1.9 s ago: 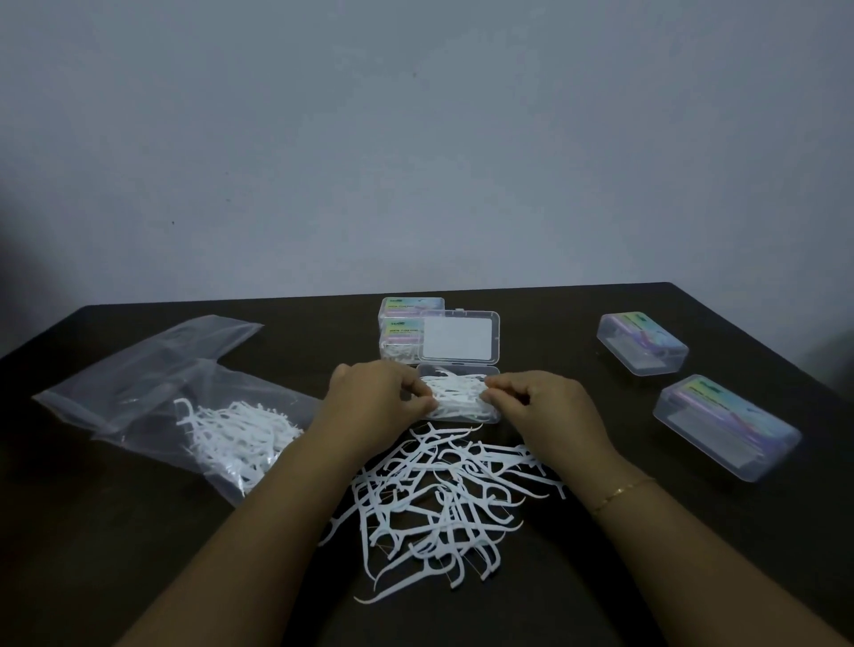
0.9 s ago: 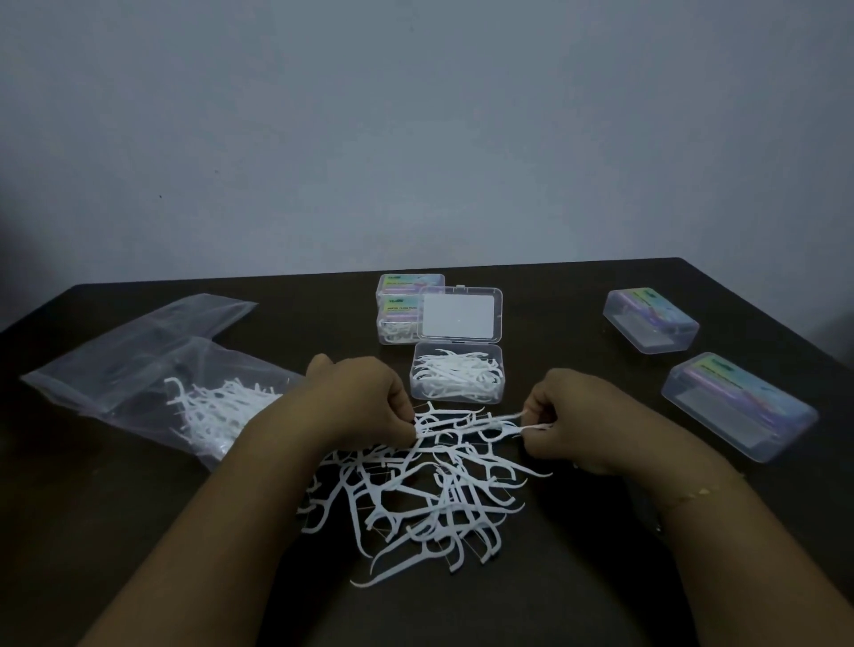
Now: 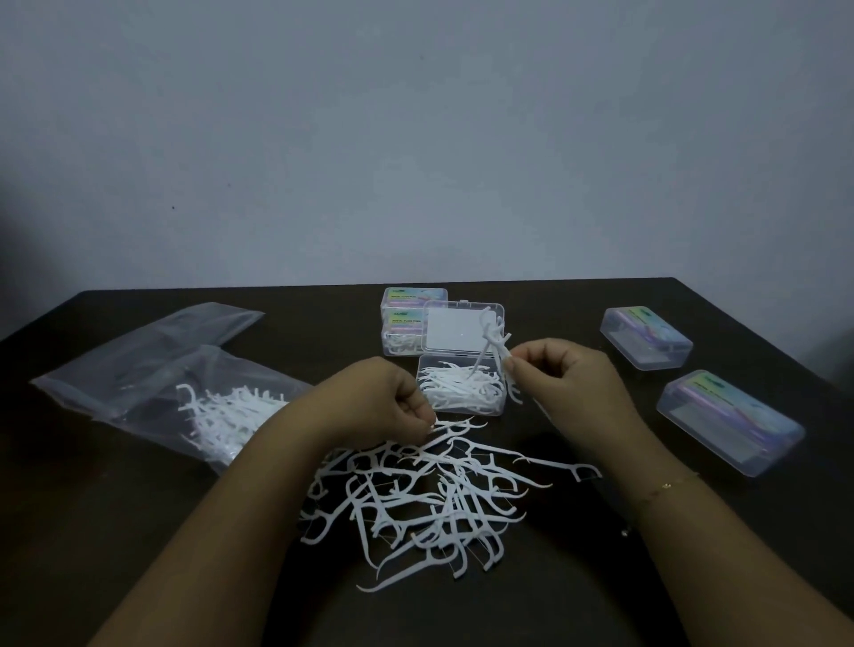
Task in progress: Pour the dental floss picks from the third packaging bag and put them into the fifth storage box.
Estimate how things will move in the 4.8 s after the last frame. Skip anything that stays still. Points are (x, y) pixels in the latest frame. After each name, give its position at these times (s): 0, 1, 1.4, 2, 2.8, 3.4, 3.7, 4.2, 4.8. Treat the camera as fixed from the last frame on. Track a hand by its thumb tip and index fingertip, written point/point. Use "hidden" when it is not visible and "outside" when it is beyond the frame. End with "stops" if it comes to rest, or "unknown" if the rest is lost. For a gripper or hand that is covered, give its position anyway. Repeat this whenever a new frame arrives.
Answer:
small bunch of white floss picks: (499, 352) (492, 343) (468, 371) (468, 375) hidden hidden hidden hidden hidden
left hand: (433, 427)/(437, 423) (458, 354)/(458, 337) (430, 352)/(429, 340) (414, 361)/(420, 371) (443, 358)/(447, 347) (458, 371)/(440, 342) (463, 366)/(445, 334) (446, 372)/(449, 358) (439, 361)/(453, 329)
right hand: (505, 358)/(500, 364) (507, 353)/(505, 355) (487, 367)/(484, 354) (514, 365)/(514, 364) (491, 383)/(487, 377) (500, 376)/(476, 363) (510, 365)/(493, 344) (499, 372)/(486, 366) (490, 368)/(488, 347)

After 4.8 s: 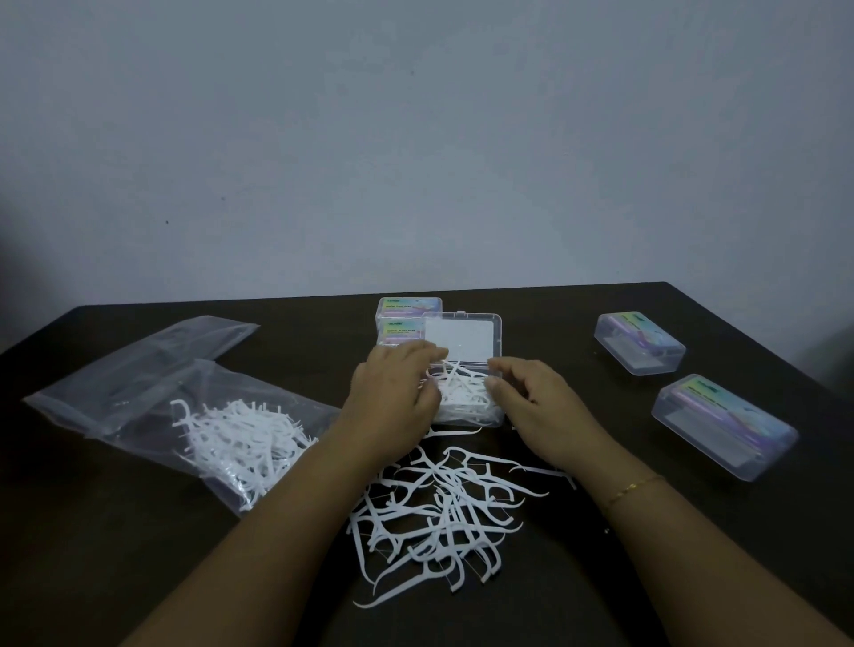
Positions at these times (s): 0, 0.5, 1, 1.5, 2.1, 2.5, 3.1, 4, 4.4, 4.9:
white dental floss pick: (451, 432) (451, 432) (451, 432) (451, 432) (451, 432) (451, 432) (451, 432) (442, 443) (440, 446) (446, 407)
small bunch of white floss picks: hidden hidden hidden hidden hidden hidden (487, 459) (493, 451) (491, 457) (494, 385)
left hand: (434, 371)/(447, 339) (452, 380)/(460, 356) (459, 392)/(470, 364) (449, 387)/(465, 361) (438, 378)/(449, 355) (449, 388)/(472, 367) (423, 374)/(429, 385) (427, 433)/(424, 435) (425, 450)/(412, 455) (426, 417)/(423, 415)
right hand: (485, 377)/(482, 356) (492, 378)/(486, 366) (477, 384)/(474, 354) (467, 400)/(467, 368) (491, 369)/(486, 351) (491, 376)/(482, 363) (518, 422)/(533, 422) (525, 462)/(521, 463) (516, 478)/(514, 475) (500, 393)/(497, 391)

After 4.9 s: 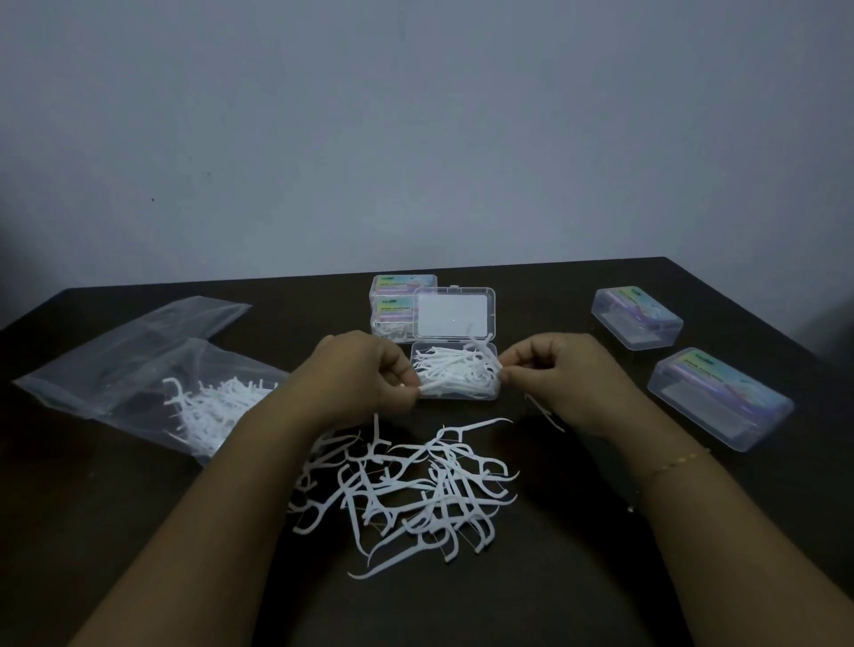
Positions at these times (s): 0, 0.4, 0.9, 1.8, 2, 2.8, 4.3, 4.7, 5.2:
white dental floss pick: (438, 380) (459, 333) hidden hidden hidden hidden hidden hidden hidden
small bunch of white floss picks: (488, 360) (498, 323) (524, 305) (461, 349) (459, 352) hidden hidden hidden hidden
small bunch of white floss picks: hidden hidden hidden hidden hidden (453, 443) (453, 430) (456, 430) (461, 427)
left hand: (420, 393)/(417, 391) (441, 335)/(445, 321) (476, 357)/(463, 338) (447, 328)/(451, 341) (441, 325)/(446, 338) (409, 342)/(429, 349) (413, 394)/(386, 377) (397, 417)/(398, 391) (431, 382)/(410, 365)
right hand: (495, 368)/(491, 366) (507, 337)/(501, 328) (519, 324)/(517, 313) (479, 364)/(473, 353) (480, 354)/(473, 344) (486, 342)/(506, 394) (455, 438)/(453, 421) (465, 436)/(469, 428) (477, 439)/(484, 436)

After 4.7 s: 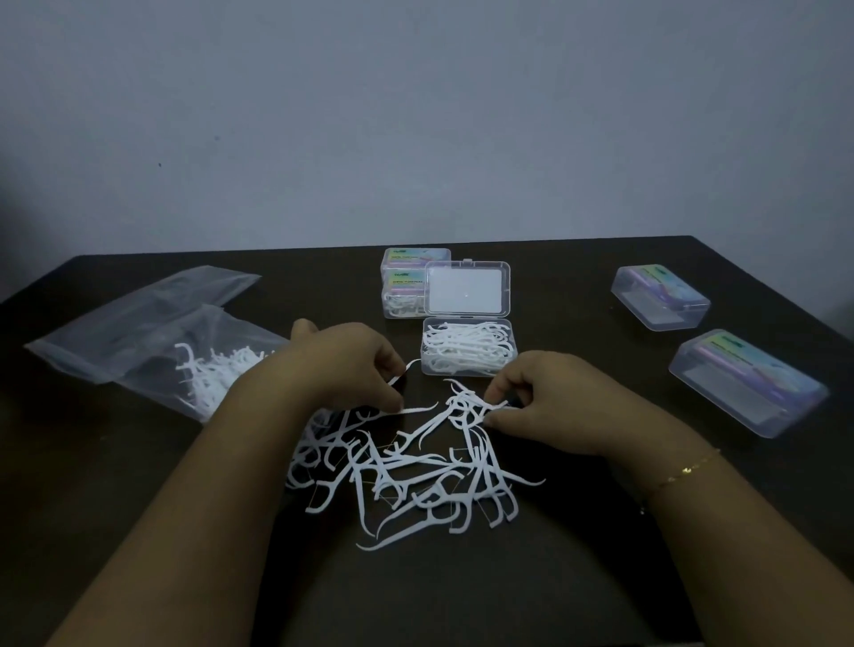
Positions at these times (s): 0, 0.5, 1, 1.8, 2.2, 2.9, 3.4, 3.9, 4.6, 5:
small bunch of white floss picks: (468, 407) (474, 403) (469, 406) (486, 363) (495, 344) (480, 338) (491, 297) (461, 329) hidden hidden
left hand: (408, 392)/(409, 366) (444, 357)/(421, 339) (445, 347)/(437, 318) (438, 323)/(453, 322) (491, 340)/(481, 353) (505, 361)/(472, 319) (468, 335)/(447, 271) (421, 307)/(426, 282) (426, 323)/(436, 319) (422, 319)/(427, 296)
right hand: (478, 413)/(481, 405) (490, 416)/(497, 413) (476, 408)/(462, 381) (491, 372)/(498, 381) (489, 345)/(489, 361) (491, 350)/(474, 359) (502, 313)/(492, 296) (486, 313)/(482, 293) (492, 340)/(487, 325) (489, 328)/(490, 302)

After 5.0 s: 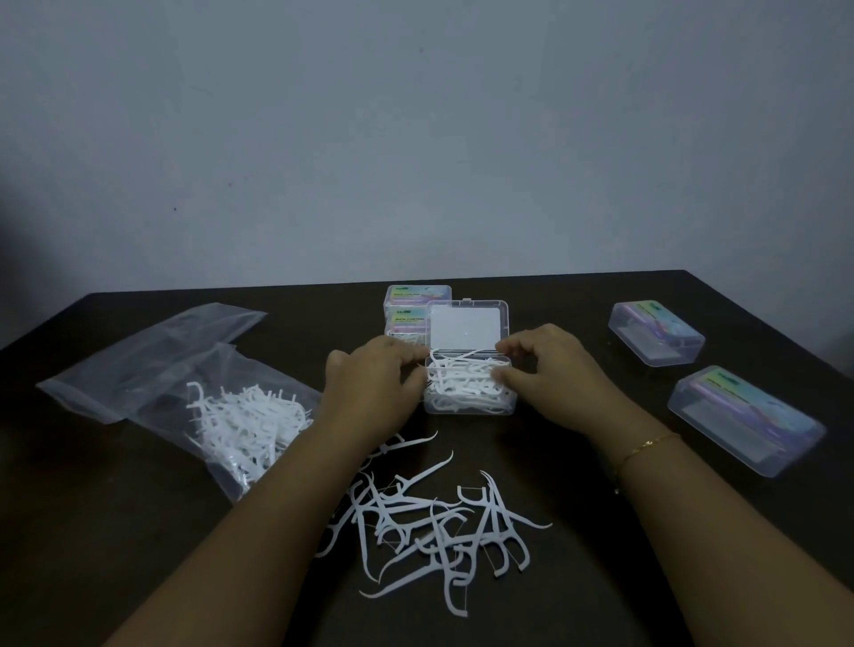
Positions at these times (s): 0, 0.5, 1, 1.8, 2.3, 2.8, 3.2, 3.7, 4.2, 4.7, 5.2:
left hand: (424, 358)/(429, 334) (452, 370)/(431, 326) (470, 367)/(433, 330) (409, 356)/(412, 390) (458, 379)/(437, 342) (458, 367)/(445, 357) (445, 361)/(450, 358) (462, 374)/(445, 350) (443, 365)/(436, 350) (452, 368)/(440, 376) (454, 367)/(440, 372)
right hand: (489, 366)/(490, 339) (481, 378)/(480, 328) (482, 380)/(473, 355) (508, 372)/(513, 389) (519, 369)/(514, 381) (496, 348)/(501, 355) (470, 377)/(472, 352) (473, 379)/(478, 346) (503, 357)/(502, 357) (502, 370)/(497, 373) (508, 373)/(510, 380)

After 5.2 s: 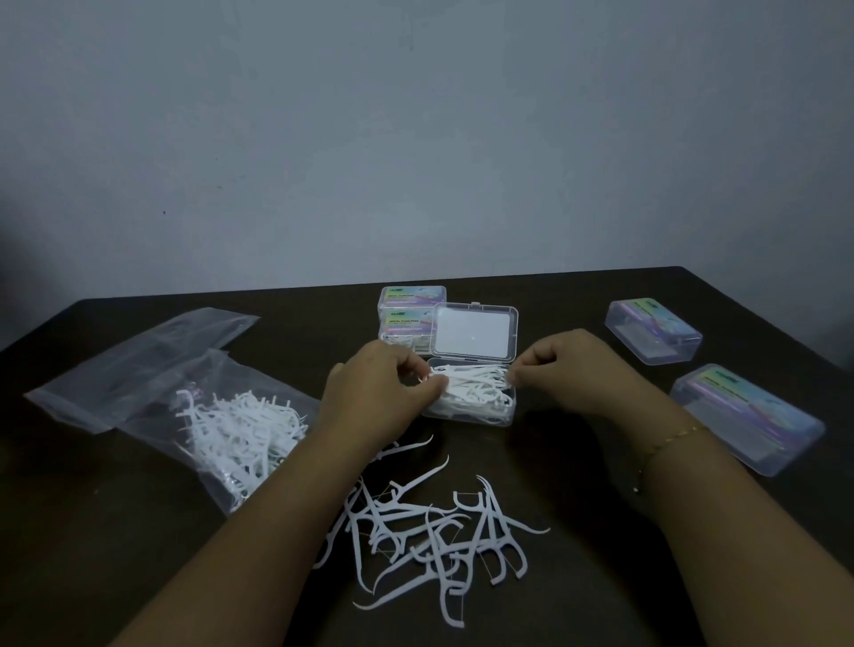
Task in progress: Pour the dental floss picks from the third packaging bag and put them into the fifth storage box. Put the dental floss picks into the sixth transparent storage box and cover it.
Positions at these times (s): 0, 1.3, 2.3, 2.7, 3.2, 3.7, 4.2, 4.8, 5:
clear plastic floss box with hinged lid: (474, 368) (465, 381) (469, 371) (467, 372) (464, 370) (515, 342) (494, 323) stops
empty clear plastic floss box: (654, 331) (654, 331) (654, 331) (654, 331) (654, 331) (654, 331) (654, 331) (629, 331) (612, 335)
left hand: (448, 370)/(434, 374) (465, 387)/(412, 306) (456, 378)/(433, 323) (451, 376)/(448, 326) (449, 374)/(448, 328) (459, 372)/(433, 320) (465, 379)/(437, 327) (477, 390)/(452, 339) (476, 389)/(453, 339)
right hand: (503, 374)/(505, 382) (492, 383)/(485, 367) (485, 377)/(475, 332) (480, 378)/(467, 354) (468, 379)/(458, 359) (512, 352)/(519, 323) (496, 359)/(524, 301) (569, 351)/(613, 296) (576, 365)/(608, 315)

